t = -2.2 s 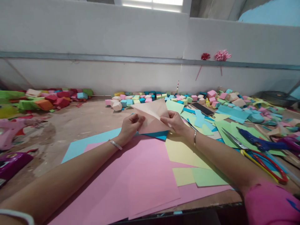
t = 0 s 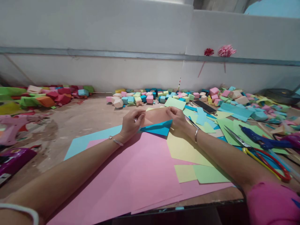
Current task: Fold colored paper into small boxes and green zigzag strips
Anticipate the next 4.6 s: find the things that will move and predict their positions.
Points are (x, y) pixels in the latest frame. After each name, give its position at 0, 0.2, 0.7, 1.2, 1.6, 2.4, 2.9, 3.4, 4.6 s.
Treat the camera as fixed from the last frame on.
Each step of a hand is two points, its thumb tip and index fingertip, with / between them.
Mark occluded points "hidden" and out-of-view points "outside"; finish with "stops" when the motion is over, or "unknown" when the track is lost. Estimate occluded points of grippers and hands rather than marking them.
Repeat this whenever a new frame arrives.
peach paper square: (156, 117) (155, 119) (154, 122) (155, 124) (155, 127) (157, 127) (160, 128) (155, 131) (161, 128)
left hand: (144, 115)/(145, 112) (144, 116)/(146, 114) (144, 117)/(146, 117) (144, 120)/(146, 119) (144, 123)/(145, 124) (150, 126)/(147, 128) (159, 124)/(161, 125) (157, 128)/(158, 129) (155, 134)/(158, 132)
right hand: (166, 111)/(168, 116) (167, 110)/(168, 114) (169, 114)/(167, 117) (167, 117)/(165, 119) (167, 120)/(165, 122) (167, 122)/(164, 124) (166, 121)/(164, 123) (163, 126)/(163, 129) (170, 148)/(167, 152)

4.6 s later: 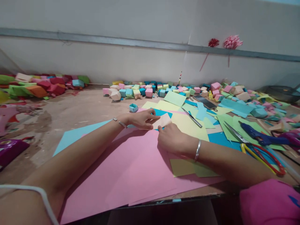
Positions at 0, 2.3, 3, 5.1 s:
peach paper square: (160, 122) (161, 122) (154, 124) (154, 106)
left hand: (153, 128)/(156, 126) (149, 124)/(159, 123) (151, 118)/(156, 118) (148, 112)/(147, 106)
right hand: (168, 142)/(165, 146) (137, 137)/(136, 134) (158, 118)/(153, 116) (163, 112)/(160, 114)

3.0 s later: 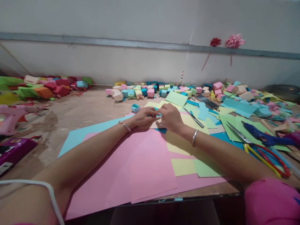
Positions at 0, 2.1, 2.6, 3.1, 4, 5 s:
peach paper square: (156, 124) (155, 107) (156, 104) (159, 104) (162, 107) (162, 110)
left hand: (153, 118)/(158, 118) (149, 112)/(149, 106) (155, 108)/(151, 108) unknown
right hand: (159, 118)/(155, 116) (165, 112)/(162, 114) (167, 110)/(168, 110) (169, 106)/(175, 110) (170, 104)/(179, 108) (170, 102)/(171, 104)

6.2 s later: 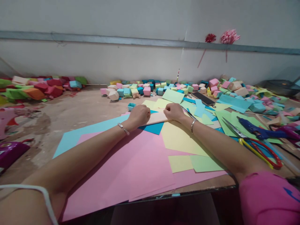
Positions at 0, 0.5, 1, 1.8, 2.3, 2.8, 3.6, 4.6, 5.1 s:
left hand: (147, 114)/(148, 117) (154, 115)/(156, 116) (153, 116)/(154, 118) (155, 121)/(150, 121) (155, 122)/(150, 122) (155, 122)/(150, 122) (153, 118)/(155, 119) (149, 119)/(155, 119) (150, 121)/(153, 122)
right hand: (166, 111)/(166, 113) (166, 112)/(166, 114) (159, 117)/(160, 121) (166, 123)/(159, 127) (175, 132)/(174, 134) (172, 133)/(169, 136) (154, 132)/(154, 133) (149, 129)/(141, 129) (172, 131)/(170, 133)

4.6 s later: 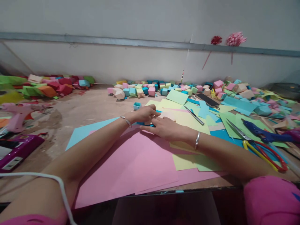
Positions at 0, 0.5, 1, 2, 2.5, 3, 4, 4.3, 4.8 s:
peach paper square: (163, 116) (162, 118) (160, 118) (159, 104) (156, 112) (151, 120) (149, 118) stops
left hand: (153, 118)/(159, 118) (155, 119)/(158, 121) (158, 113)/(159, 106) (148, 100)/(149, 102) (145, 108)/(148, 113) unknown
right hand: (153, 128)/(146, 127) (176, 130)/(173, 132) (165, 114)/(163, 110) (176, 97)/(166, 102) (167, 112)/(164, 115) (158, 129)/(158, 129) (158, 120)/(165, 123) stops

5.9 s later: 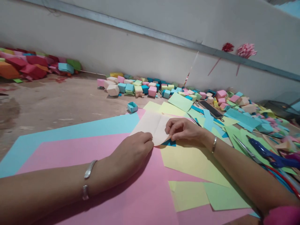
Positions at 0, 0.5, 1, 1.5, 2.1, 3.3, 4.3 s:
left hand: (146, 147)/(147, 154) (145, 151)/(149, 157) (148, 150)/(147, 156) (147, 150)/(149, 154) (152, 147)/(154, 150) (156, 151)/(152, 151) (140, 137)/(143, 140)
right hand: (171, 140)/(171, 140) (164, 133)/(172, 135) (164, 132)/(173, 134) (164, 132)/(173, 134) (164, 132)/(173, 134) (175, 133)/(177, 129) (165, 143)/(166, 150)

